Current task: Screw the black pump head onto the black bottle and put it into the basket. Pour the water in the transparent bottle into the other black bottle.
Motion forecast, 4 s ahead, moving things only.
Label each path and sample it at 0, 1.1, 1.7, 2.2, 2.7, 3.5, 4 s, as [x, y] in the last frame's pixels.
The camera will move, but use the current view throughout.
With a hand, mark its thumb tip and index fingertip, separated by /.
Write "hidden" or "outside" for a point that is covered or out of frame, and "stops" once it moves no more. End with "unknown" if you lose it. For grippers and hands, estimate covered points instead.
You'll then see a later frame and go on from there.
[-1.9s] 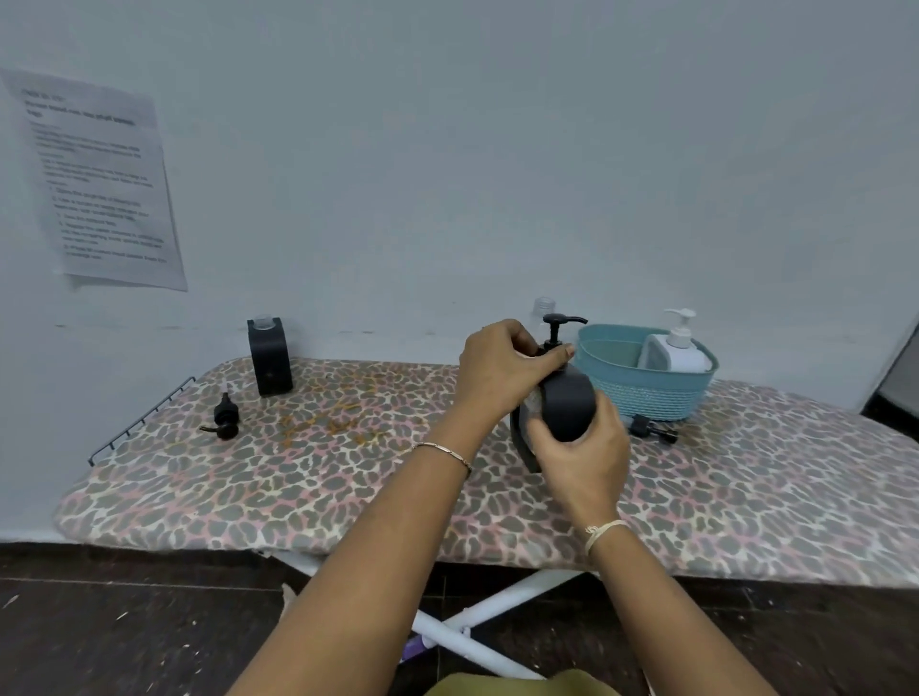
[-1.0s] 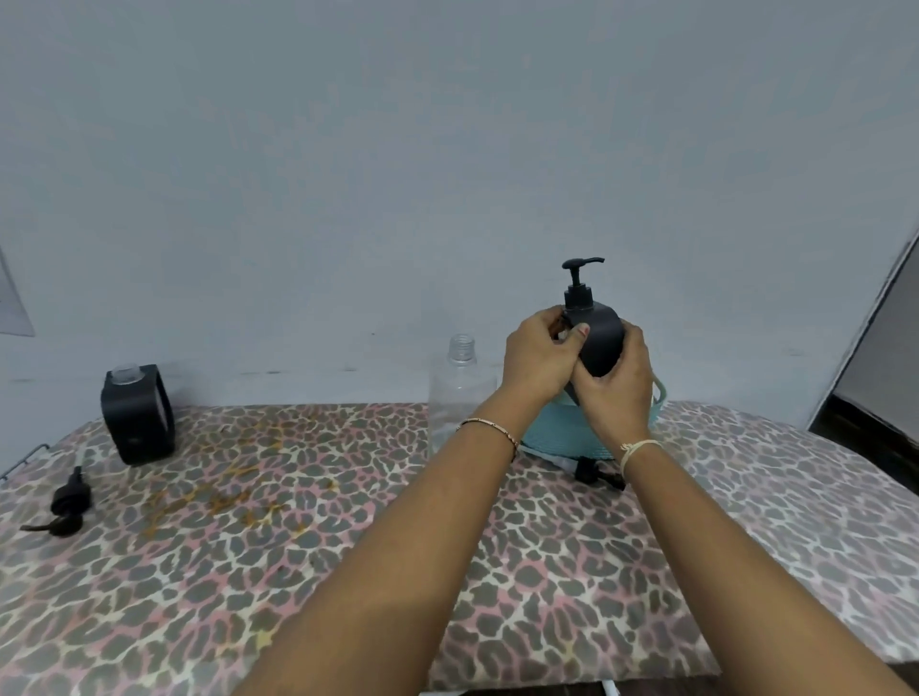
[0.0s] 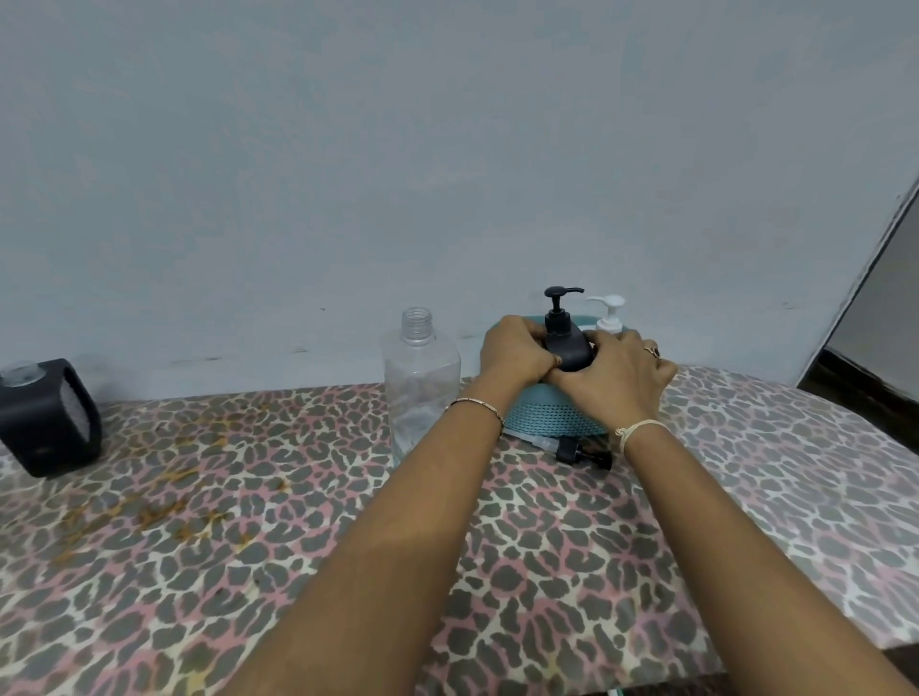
black square bottle: [49, 419] [49, 419] [49, 419] [49, 419] [44, 394] [241, 435] [302, 465]
left hand: [553, 360]/[552, 337] [543, 365]/[566, 350] [307, 425]/[323, 432] [46, 445]/outside [80, 396]/[13, 380] [239, 428]/[211, 389] [307, 469]/[276, 417]
right hand: [550, 364]/[577, 351] [575, 367]/[584, 354] [340, 471]/[348, 438] [160, 495]/[177, 433] [162, 445]/[172, 399] [232, 480]/[284, 399] [297, 509]/[348, 420]

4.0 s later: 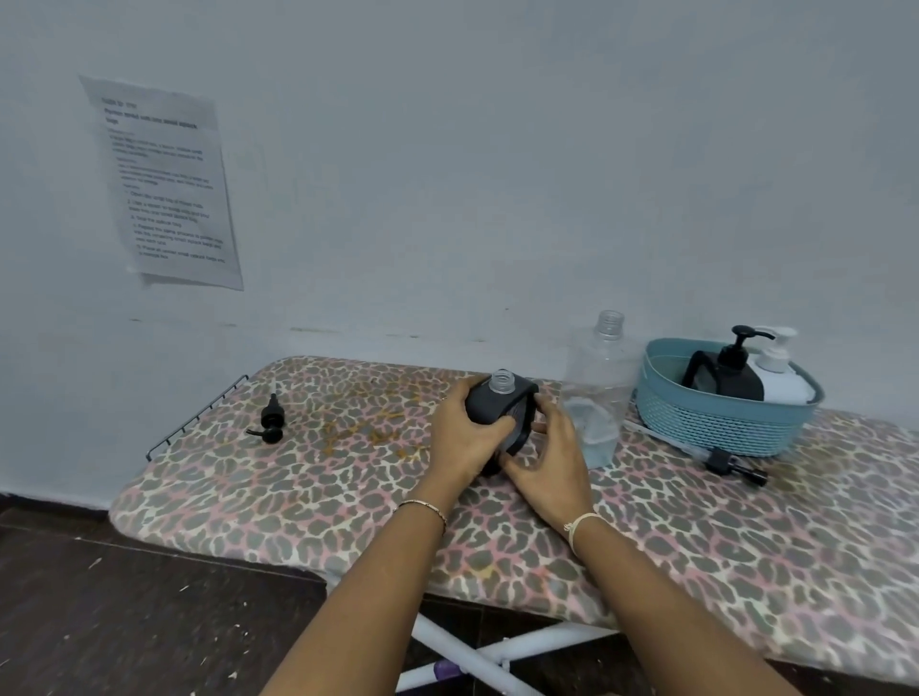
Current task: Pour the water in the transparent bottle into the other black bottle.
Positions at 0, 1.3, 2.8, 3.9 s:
black square bottle: [501, 419] [480, 403] stops
transparent plastic bottle: [599, 390] [589, 385] [575, 361] [579, 352]
left hand: [510, 420]/[491, 378] [495, 428]/[465, 407] stops
right hand: [494, 450]/[536, 393] [556, 389]/[600, 354] [599, 386]/[552, 330] [607, 378]/[552, 325]

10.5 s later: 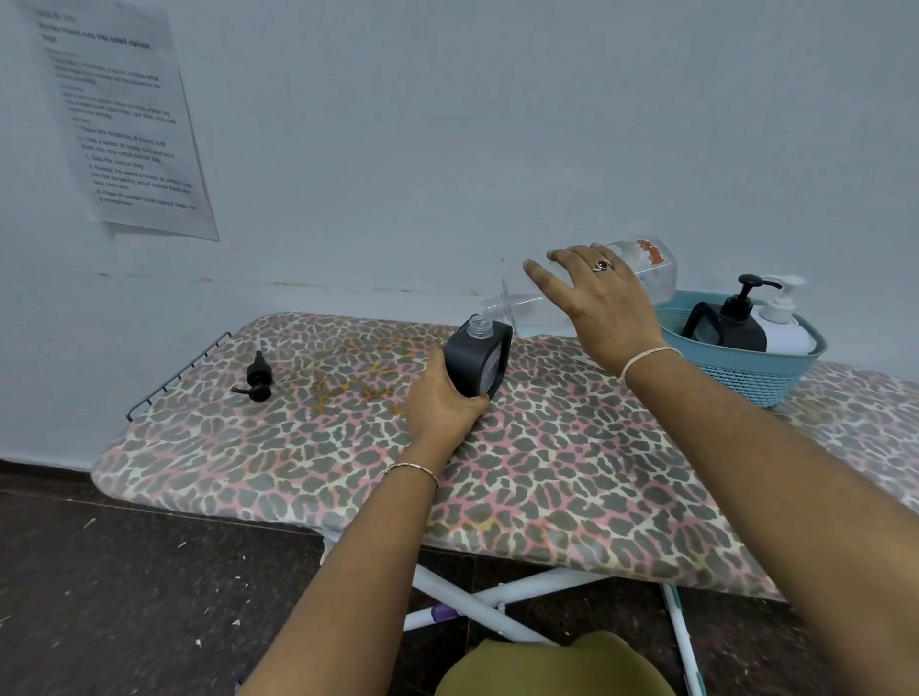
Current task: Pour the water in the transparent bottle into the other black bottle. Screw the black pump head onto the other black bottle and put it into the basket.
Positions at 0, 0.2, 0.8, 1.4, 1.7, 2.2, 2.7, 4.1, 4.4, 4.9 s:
black pump head: [258, 376] [258, 376] [258, 376] [258, 376] [258, 376] [258, 376] [258, 376] [323, 327] [370, 272] [422, 236]
transparent plastic bottle: [580, 288] [580, 288] [578, 313] [603, 330] [611, 334] stops
left hand: [491, 398]/[459, 357] [489, 399]/[458, 356] [488, 397]/[456, 356] [485, 398]/[455, 344] [483, 399]/[454, 342] [482, 397]/[433, 357] [359, 393]/[323, 362] [340, 338]/[333, 312] [395, 275]/[370, 261] [437, 228]/[428, 244]
right hand: [603, 308]/[548, 262] [602, 305]/[548, 262] [600, 335]/[554, 274] [572, 335]/[616, 304] [576, 342]/[625, 315] [578, 362]/[647, 341] [433, 388]/[520, 338] [430, 379]/[507, 348] [426, 379]/[498, 358] [448, 393]/[515, 337]

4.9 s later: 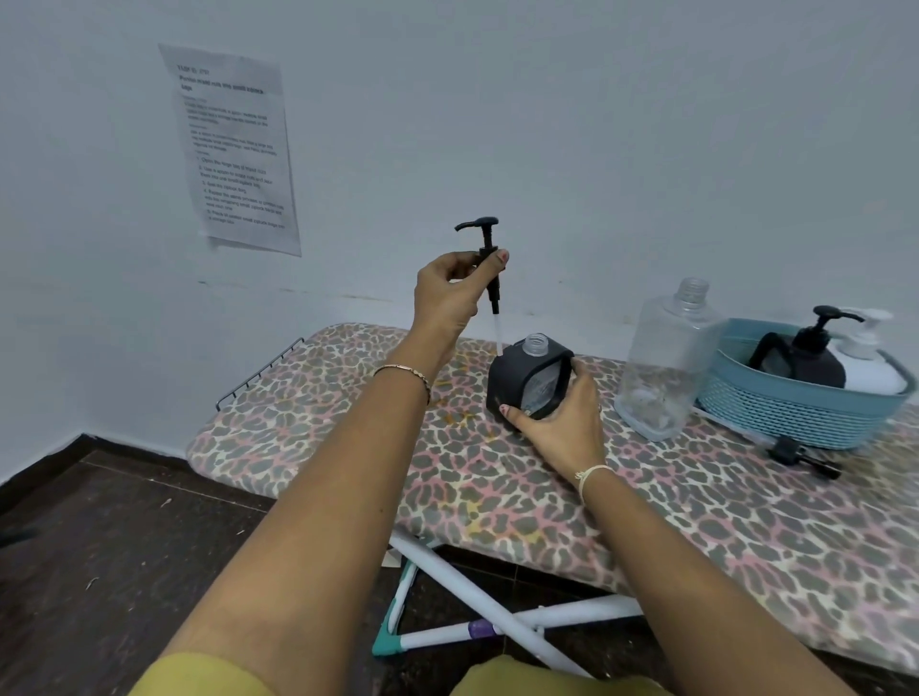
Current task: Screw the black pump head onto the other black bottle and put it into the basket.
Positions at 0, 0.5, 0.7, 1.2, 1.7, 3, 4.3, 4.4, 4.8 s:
black pump head: [488, 257] [511, 250] [514, 249] [538, 319] [540, 330] stops
left hand: [502, 250]/[493, 264] [521, 244]/[514, 256] [526, 242]/[521, 254] [553, 326]/[540, 320] [543, 342]/[539, 330] [547, 338]/[534, 336] [554, 343]/[533, 341] [552, 343]/[534, 340] [565, 345]/[531, 338]
right hand: [502, 407]/[571, 357] [503, 416]/[574, 366] [505, 416]/[574, 366] [503, 415]/[571, 369] [512, 410]/[579, 370] [513, 417]/[568, 382] stops

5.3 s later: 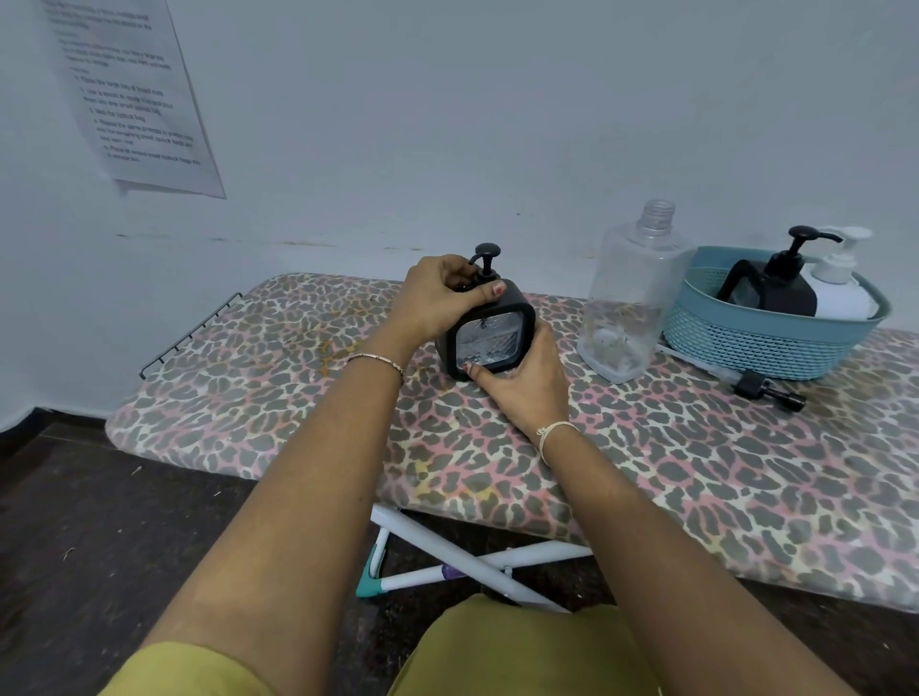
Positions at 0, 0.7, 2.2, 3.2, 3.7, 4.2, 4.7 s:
black square bottle: [487, 334] [486, 334] [490, 335] [508, 336] stops
black pump head: [487, 267] [487, 266] [488, 269] [505, 273] [503, 270] [508, 267] [511, 267]
left hand: [506, 287]/[484, 282] [506, 291]/[490, 284] [511, 287]/[485, 279] [533, 282]/[500, 296] [530, 279]/[499, 278] [528, 288]/[510, 282] [532, 286]/[510, 280]
right hand: [468, 366]/[522, 328] [468, 366]/[519, 325] [466, 367]/[518, 325] [448, 362]/[535, 293] [448, 363]/[532, 296] [468, 381]/[526, 297] [478, 385]/[530, 292]

